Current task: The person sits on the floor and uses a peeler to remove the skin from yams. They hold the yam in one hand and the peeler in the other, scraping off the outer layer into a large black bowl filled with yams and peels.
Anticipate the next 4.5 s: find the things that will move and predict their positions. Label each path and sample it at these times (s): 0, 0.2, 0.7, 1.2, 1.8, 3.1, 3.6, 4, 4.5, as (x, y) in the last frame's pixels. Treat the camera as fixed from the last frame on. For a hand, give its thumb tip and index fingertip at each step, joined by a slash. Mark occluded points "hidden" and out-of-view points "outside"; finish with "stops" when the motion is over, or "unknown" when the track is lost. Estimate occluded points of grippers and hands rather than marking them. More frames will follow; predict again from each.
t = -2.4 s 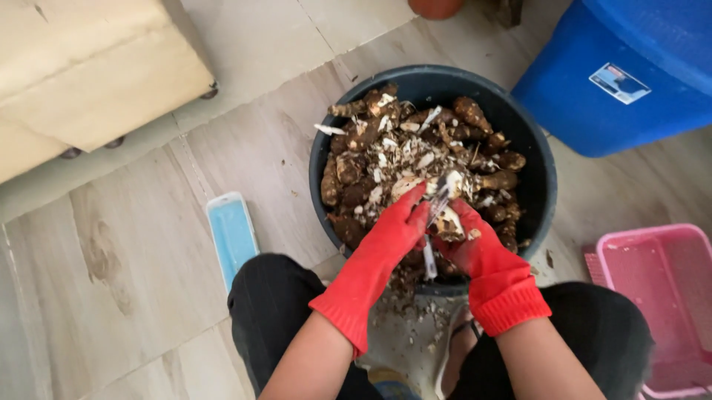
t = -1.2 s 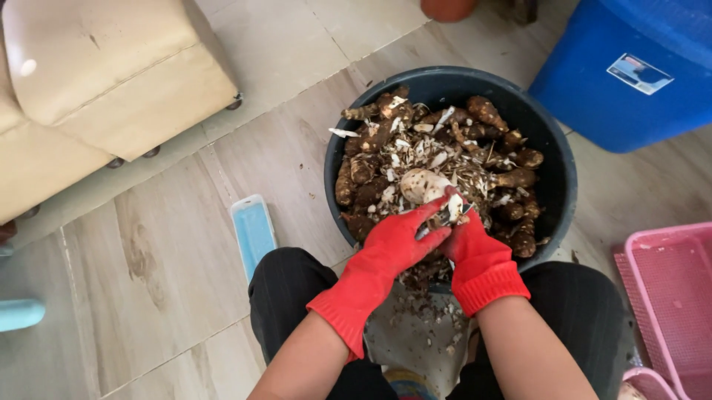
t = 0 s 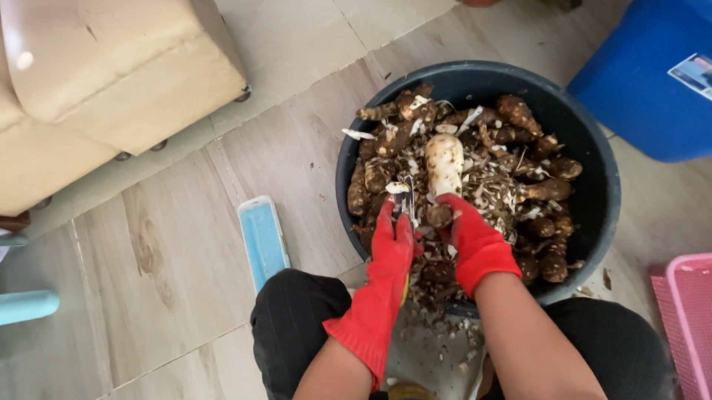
large peeled white yam: (444, 172) (456, 161) (594, 113) (623, 113) (644, 111) (676, 115) (624, 128) (604, 144) (611, 155)
yellow-handled metal peeler: (405, 209) (421, 204) (463, 218) (465, 213) (508, 181) (530, 192) (472, 181) (517, 178) (515, 184)
left hand: (403, 219)/(391, 206) (429, 216)/(408, 187) (502, 268)/(447, 178) (508, 263)/(448, 151) (545, 246)/(502, 155) (536, 216)/(508, 163) (478, 191)/(443, 165) (546, 224)/(501, 133) (516, 206)/(491, 154)
right hand: (433, 201)/(433, 201) (438, 192)/(432, 194) (502, 211)/(512, 172) (548, 159)/(536, 139) (568, 143)/(578, 129) (566, 143)/(635, 137) (570, 144)/(566, 143) (554, 153)/(534, 157) (554, 154)/(574, 168)

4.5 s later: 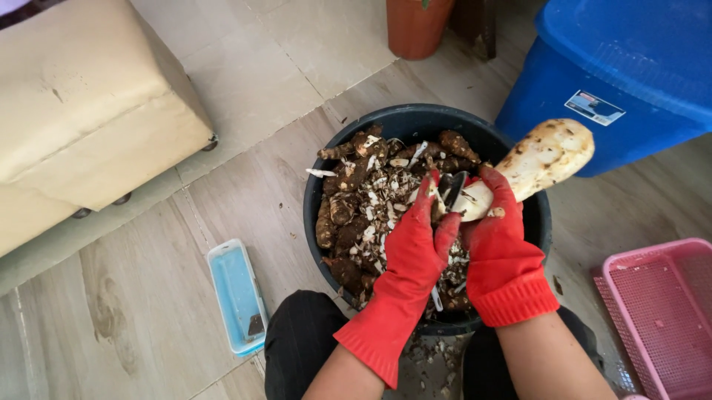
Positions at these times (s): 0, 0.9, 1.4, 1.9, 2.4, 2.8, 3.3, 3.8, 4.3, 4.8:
large peeled white yam: (525, 169) (541, 167) (535, 163) (541, 158) (492, 195) (493, 204) (490, 218) (488, 224) (507, 268) (536, 317)
yellow-handled metal peeler: (449, 197) (421, 182) (419, 192) (397, 222) (442, 222) (464, 249) (463, 251) (447, 232) (474, 299) (483, 306)
left hand: (453, 215)/(428, 174) (432, 204)/(399, 169) (427, 205)/(413, 192) (387, 210)/(382, 212) (433, 246)/(447, 217) (447, 268)/(446, 240) (441, 273)/(457, 236) (440, 273)/(444, 231) (437, 322)/(459, 287) (498, 340)/(478, 265)
right hand: (482, 172)/(501, 183) (472, 160)/(534, 181) (476, 172)/(540, 178) (579, 157)/(521, 147) (503, 176)/(482, 172) (506, 175)/(471, 187) (506, 178)/(470, 198) (504, 187)/(464, 204) (525, 224)/(473, 243) (589, 238)/(488, 256)

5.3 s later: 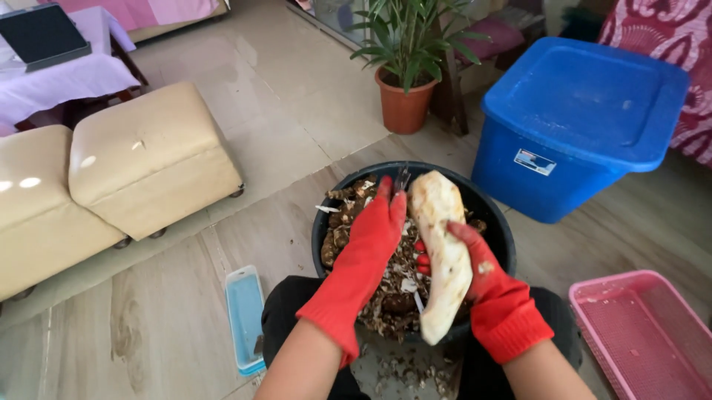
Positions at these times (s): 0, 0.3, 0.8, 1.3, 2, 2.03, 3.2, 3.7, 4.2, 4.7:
large peeled white yam: (445, 250) (433, 228) (429, 223) (425, 237) (419, 235) (419, 236) (422, 234) (414, 234) (413, 240) (413, 242)
yellow-handled metal peeler: (399, 187) (414, 216) (414, 221) (417, 231) (414, 229) (415, 227) (412, 232) (412, 235) (406, 218) (399, 213)
left hand: (403, 195)/(391, 180) (414, 228)/(405, 195) (415, 231)/(404, 198) (421, 238)/(410, 207) (417, 232)/(397, 215) (412, 226)/(392, 213) (414, 237)/(401, 218) (412, 240)/(398, 214) (415, 223)/(393, 210) (407, 217)/(389, 211)
right hand: (452, 224)/(427, 235) (408, 254)/(428, 207) (398, 243)/(427, 206) (390, 254)/(426, 219) (411, 260)/(435, 225) (411, 261)/(435, 226) (394, 246)/(410, 223) (391, 266)/(410, 231) (390, 262)/(421, 231) (399, 264)/(422, 228)

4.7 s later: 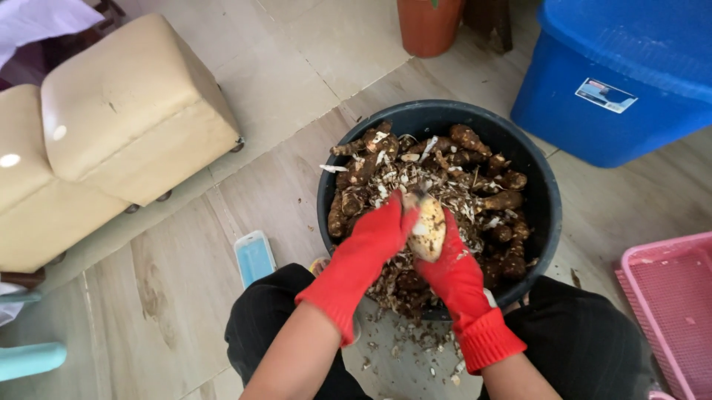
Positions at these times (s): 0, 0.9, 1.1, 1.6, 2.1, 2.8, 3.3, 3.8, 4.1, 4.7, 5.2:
large peeled white yam: (429, 231) (427, 232) (423, 237) (419, 232) (419, 231) (409, 232) (408, 237) (414, 242) (415, 232) (419, 235) (422, 244)
yellow-handled metal peeler: (411, 202) (405, 203) (409, 214) (420, 248) (423, 241) (421, 237) (417, 245) (410, 249) (414, 250) (420, 245) (406, 222)
left hand: (420, 213)/(399, 195) (403, 198)/(385, 195) (397, 197)/(377, 201) (424, 257)/(397, 214) (426, 245)/(407, 209) (428, 245)/(396, 213) (426, 255)/(392, 224) (415, 258)/(391, 226) (420, 262)/(396, 227) (428, 255)/(400, 217) (424, 233)/(396, 212)
right hand: (411, 261)/(442, 211) (428, 249)/(442, 208) (429, 247)/(438, 213) (421, 254)/(435, 221) (432, 250)/(440, 233) (428, 257)/(434, 233) (430, 262)/(431, 237) (423, 259)/(430, 242) (418, 261)/(424, 256) (404, 269)/(415, 254) (393, 276)/(413, 254)

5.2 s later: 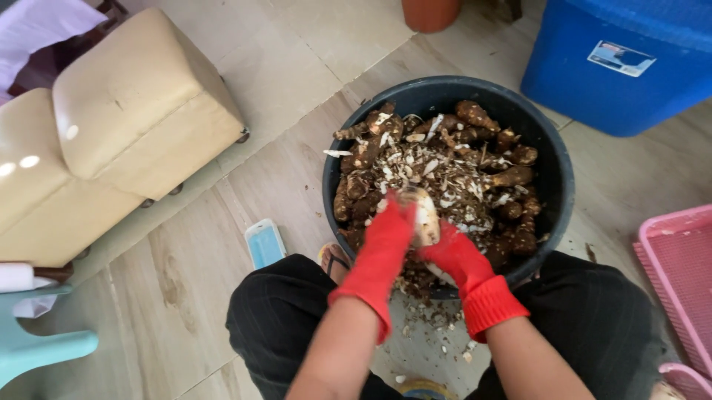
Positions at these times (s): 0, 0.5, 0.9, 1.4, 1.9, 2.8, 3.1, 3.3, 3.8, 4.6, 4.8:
large peeled white yam: (425, 223) (425, 227) (424, 225) (434, 224) (440, 226) (445, 218) (504, 195) (620, 185) outside outside hidden
yellow-handled metal peeler: (406, 201) (402, 195) (393, 193) (381, 209) (422, 197) (386, 224) (388, 245) (388, 231) (390, 249) (385, 253) (388, 234)
left hand: (423, 210)/(396, 192) (411, 209)/(393, 186) (400, 201)/(382, 187) (397, 192)/(385, 181) (426, 206)/(407, 172) (403, 187)/(383, 192) (408, 219)/(389, 199) (394, 204)/(386, 201) (403, 223)/(396, 220) (390, 228)/(385, 229) (390, 228)/(388, 224)
right hand: (396, 256)/(416, 234) (392, 251)/(409, 234) (403, 247)/(410, 233) (448, 195)/(419, 221) (447, 190)/(423, 216) (465, 203)/(435, 218) (536, 181)/(488, 173) (618, 221)/(586, 208) (618, 387)/(631, 398) (683, 271)/(677, 266) (542, 153)/(548, 145)

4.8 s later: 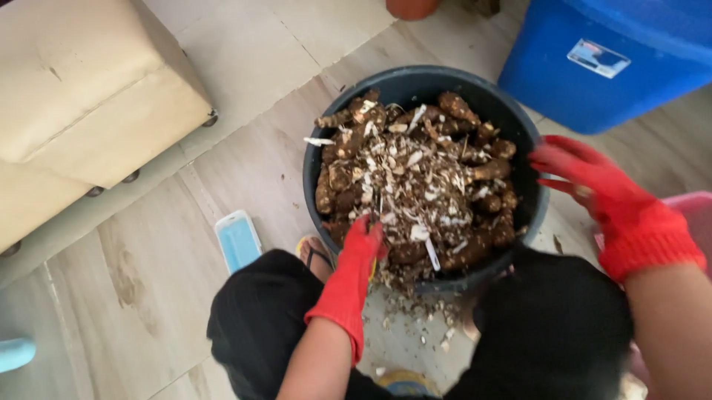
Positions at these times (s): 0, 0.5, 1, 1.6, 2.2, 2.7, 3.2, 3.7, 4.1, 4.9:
yellow-handled metal peeler: (375, 228) (384, 206) (386, 189) (395, 171) (414, 149) (405, 133) (397, 122) (390, 123) (441, 179) (394, 121)
small tapered brown yam: (491, 170) (491, 170) (471, 141) (438, 178) (440, 167) (436, 169) (435, 165) (431, 168) (445, 158) (436, 169)
left hand: (378, 223)/(374, 218) (391, 213)/(380, 204) (395, 194)/(382, 187) (393, 185)/(393, 184) (398, 149)/(400, 167) (395, 134)/(397, 147) (392, 129)/(387, 143) (390, 128)/(388, 146) (429, 172)/(426, 192) (394, 129)/(399, 154)
right hand: (544, 150)/(543, 142) (469, 189)/(470, 170) (452, 135)/(455, 120) (429, 147)/(423, 163) (438, 140)/(433, 152) (437, 146)/(426, 155) (435, 144)/(421, 153) (432, 144)/(421, 154) (450, 141)/(441, 149) (441, 147)/(427, 149)

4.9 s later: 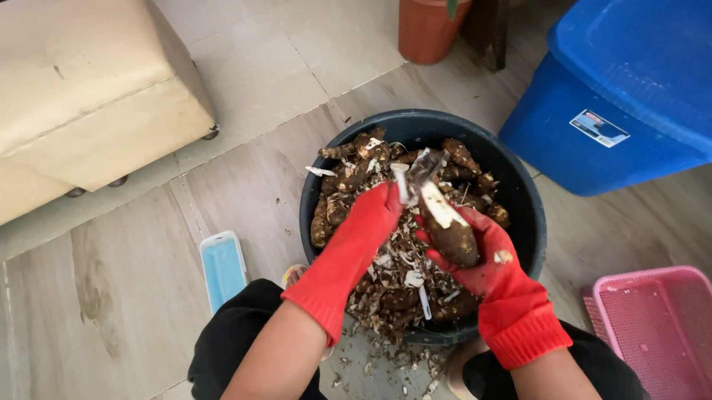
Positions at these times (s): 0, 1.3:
yellow-handled metal peeler: (415, 180) (452, 222)
left hand: (416, 190)/(415, 212) (439, 221)/(431, 245)

